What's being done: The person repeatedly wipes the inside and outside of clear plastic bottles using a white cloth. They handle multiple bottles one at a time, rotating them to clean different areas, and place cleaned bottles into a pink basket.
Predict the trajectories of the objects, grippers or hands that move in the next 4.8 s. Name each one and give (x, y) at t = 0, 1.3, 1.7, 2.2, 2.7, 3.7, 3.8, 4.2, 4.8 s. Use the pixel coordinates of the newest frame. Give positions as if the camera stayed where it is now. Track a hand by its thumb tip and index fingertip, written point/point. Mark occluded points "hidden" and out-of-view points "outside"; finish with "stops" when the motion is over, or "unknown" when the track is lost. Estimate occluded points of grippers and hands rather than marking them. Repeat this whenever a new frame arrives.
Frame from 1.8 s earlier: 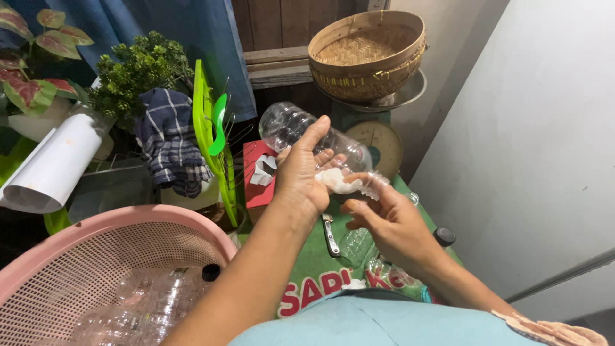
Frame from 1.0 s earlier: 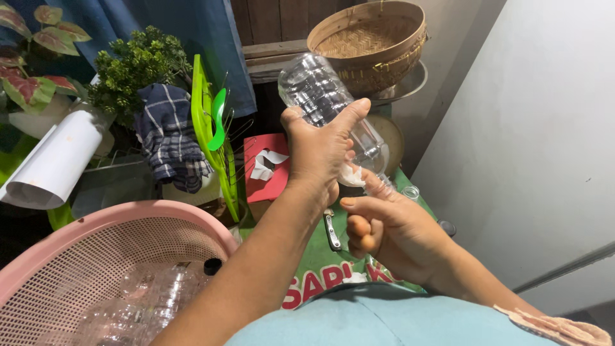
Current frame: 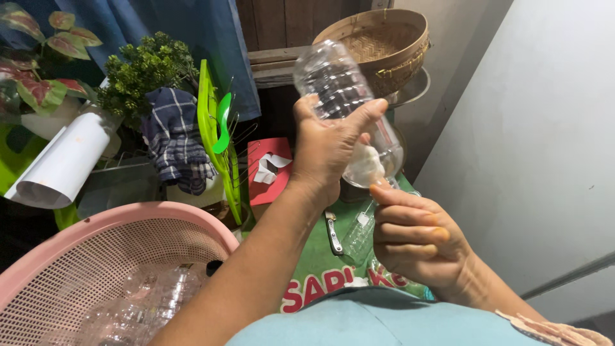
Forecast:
clear plastic bottle with dark label: (349, 113) (344, 128) (364, 124) (357, 120) (348, 122) (349, 129) (348, 128) (330, 132) (320, 131)
crumpled white wiping cloth: (366, 165) (354, 180) (371, 172) (383, 162) (352, 174) (365, 181) (366, 181) (353, 178) (351, 170)
left hand: (381, 106)/(332, 96) (373, 127)/(325, 113) (378, 132)/(341, 98) (357, 129)/(340, 89) (365, 115)/(331, 102) (361, 121)/(345, 106) (359, 121)/(337, 107) (339, 115)/(337, 111) (324, 108)/(329, 109)
right hand: (380, 183)/(435, 213) (364, 199)/(350, 177) (394, 194)/(369, 185) (408, 180)/(464, 220) (373, 198)/(351, 172) (389, 193)/(379, 175) (387, 188)/(374, 179) (372, 192)/(353, 179) (371, 210)/(359, 174)

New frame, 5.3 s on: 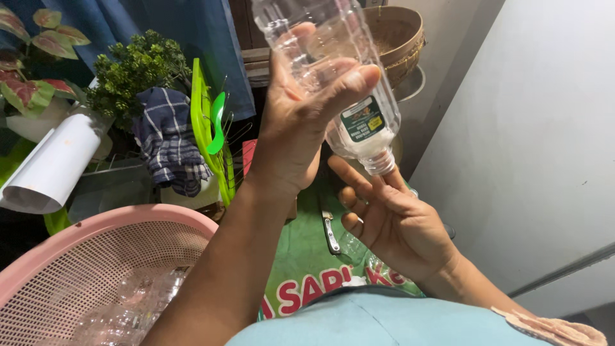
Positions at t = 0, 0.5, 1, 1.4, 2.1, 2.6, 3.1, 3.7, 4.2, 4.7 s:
clear plastic bottle with dark label: (332, 77) (325, 76) (325, 75) (329, 82) (317, 85) (326, 93) (319, 86) (313, 88) (297, 95) (306, 81)
crumpled white wiping cloth: (367, 146) (355, 142) (358, 144) (356, 146) (352, 147) (354, 154) (351, 155) (360, 158) (375, 180) (389, 217)
left hand: (362, 82)/(312, 28) (357, 72)/(308, 41) (351, 72)/(309, 49) (363, 80)/(315, 49) (345, 79)/(301, 62) (355, 87)/(308, 71) (349, 82)/(308, 65) (342, 81)/(298, 68) (301, 75)/(308, 70) (328, 66)/(287, 54)
right hand: (383, 181)/(366, 148) (376, 175)/(353, 155) (383, 176)/(361, 161) (378, 185)/(361, 162) (386, 175)/(374, 172) (391, 160)/(343, 158) (386, 173)/(350, 159) (376, 175)/(358, 172) (397, 187)/(378, 180) (367, 223)/(365, 172)

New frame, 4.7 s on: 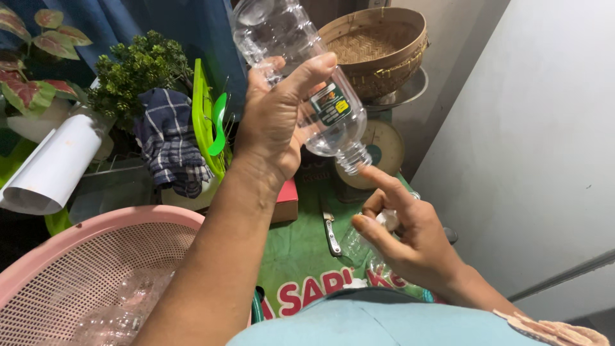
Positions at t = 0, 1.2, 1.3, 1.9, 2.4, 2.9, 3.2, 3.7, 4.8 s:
clear plastic bottle with dark label: (303, 82) (304, 82) (299, 75) (310, 97) (329, 182) (340, 199) (351, 195) (343, 205) (221, 258)
crumpled white wiping cloth: (387, 220) (386, 223) (391, 219) (391, 243) (389, 176) (373, 170) (401, 187) (412, 215) (242, 272)
left hand: (325, 66)/(284, 53) (328, 64)/(285, 56) (323, 60)/(281, 49) (345, 95)/(298, 69) (360, 199)/(314, 150) (385, 219)/(325, 173) (401, 237)/(334, 178) (390, 261)/(314, 201) (220, 294)/(181, 242)
right hand: (365, 226)/(363, 174) (359, 210)/(363, 182) (363, 205)/(361, 198) (378, 189)/(371, 191) (409, 173)/(409, 164) (383, 192)/(375, 166) (401, 185)/(386, 147) (359, 259)/(369, 173) (230, 292)/(215, 265)

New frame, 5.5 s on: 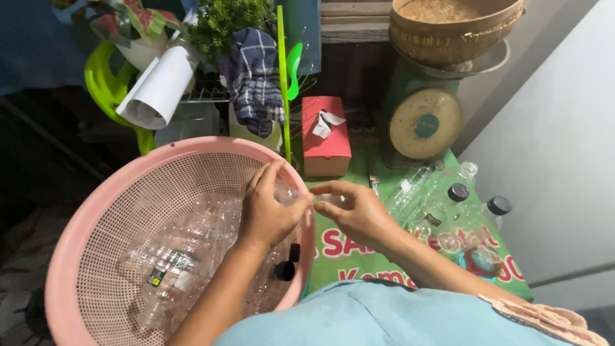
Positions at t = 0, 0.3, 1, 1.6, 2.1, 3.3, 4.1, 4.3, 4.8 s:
clear plastic bottle with dark label: (281, 197) (268, 214) stops
crumpled white wiping cloth: (329, 200) hidden hidden hidden (500, 146) (445, 152) (437, 143) (436, 141) (431, 136)
clear plastic bottle with white sticker: (435, 215) (435, 215) (450, 177) (432, 207) (431, 175) (383, 174) (316, 187) (329, 177) (385, 159)
black bottle cap: (458, 192) (458, 192) (458, 192) (465, 181) (498, 134) (434, 144) hidden hidden hidden
left hand: (306, 195)/(283, 161) (366, 185)/(348, 148) (478, 181)/(464, 139) (461, 202)/(444, 167) (457, 195)/(439, 140) (416, 149)/(380, 133) (282, 128)/(321, 144) (302, 115)/(322, 140) (381, 90)/(410, 119)
right hand: (317, 206)/(311, 193) (367, 194)/(362, 189) (465, 179)/(467, 150) (452, 196)/(445, 180) (472, 151)/(471, 143) (424, 156)/(412, 149) (322, 216)/(291, 210) (324, 191)/(299, 186) (438, 118)/(426, 116)

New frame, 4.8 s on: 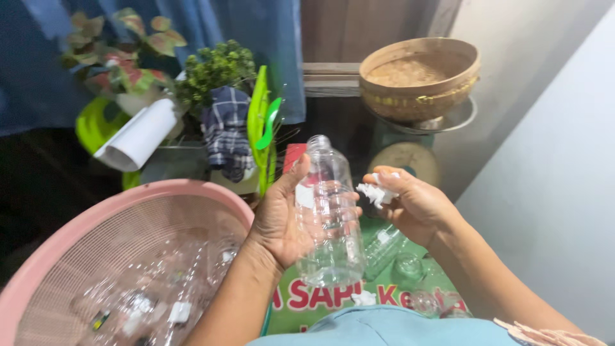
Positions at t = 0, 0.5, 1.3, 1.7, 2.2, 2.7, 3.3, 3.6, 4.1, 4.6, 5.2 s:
crumpled white wiping cloth: (378, 192) (399, 184) (397, 168) (413, 166) (375, 201) (416, 174) (394, 186) (392, 184) (379, 201) (365, 230) (384, 198)
clear plastic bottle with white sticker: (327, 213) (354, 206) (343, 202) (331, 209) (334, 219) (343, 209) (351, 203) (353, 202) (352, 203) (353, 213) (340, 188)
left hand: (300, 155)/(340, 179) (343, 152)/(374, 162) (333, 150)/(360, 160) (325, 162)/(343, 173) (310, 175)/(351, 183) (365, 222)/(349, 187) (365, 234)/(350, 180) (364, 235)/(351, 176) (360, 240)/(358, 189) (352, 251)/(366, 206) (314, 156)/(289, 147)
right hand: (381, 176)/(375, 172) (398, 181)/(396, 178) (420, 162)/(414, 160) (463, 146)/(467, 147) (376, 202)/(373, 192) (424, 166)/(420, 159) (400, 180)/(391, 176) (405, 181)/(399, 172) (389, 213)/(375, 167) (375, 235)/(354, 189) (401, 194)/(391, 180)

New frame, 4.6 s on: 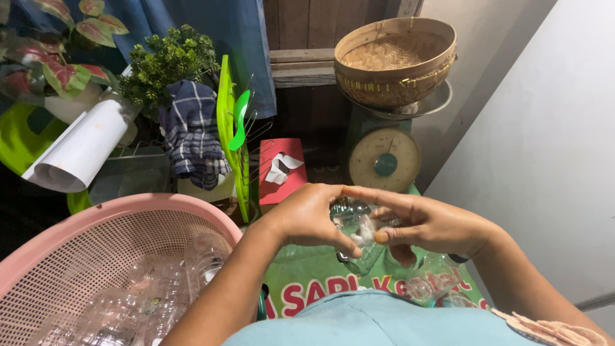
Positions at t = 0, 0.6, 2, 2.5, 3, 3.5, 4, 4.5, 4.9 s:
crumpled white wiping cloth: (365, 231) (378, 193) (377, 190) (365, 187) (364, 196) (370, 191) (374, 188) (364, 183) (368, 186)
clear plastic bottle with white sticker: (350, 213) (333, 188) (331, 173) (325, 179) (329, 189) (330, 187) (334, 176) (325, 154) (329, 157)
left hand: (355, 256)/(361, 204) (302, 156)/(270, 147) (296, 132)/(294, 122) (282, 141)/(283, 139) (293, 147)/(292, 156) (292, 143)/(290, 157) (296, 152)/(295, 141) (295, 125)/(284, 101) (292, 120)/(291, 116)
right hand: (378, 236)/(348, 187) (396, 188)/(383, 173) (396, 196)/(383, 162) (397, 179)/(385, 159) (375, 193)/(370, 177) (395, 180)/(376, 169) (395, 184)/(387, 182) (401, 200)/(390, 190) (405, 189)/(399, 199)

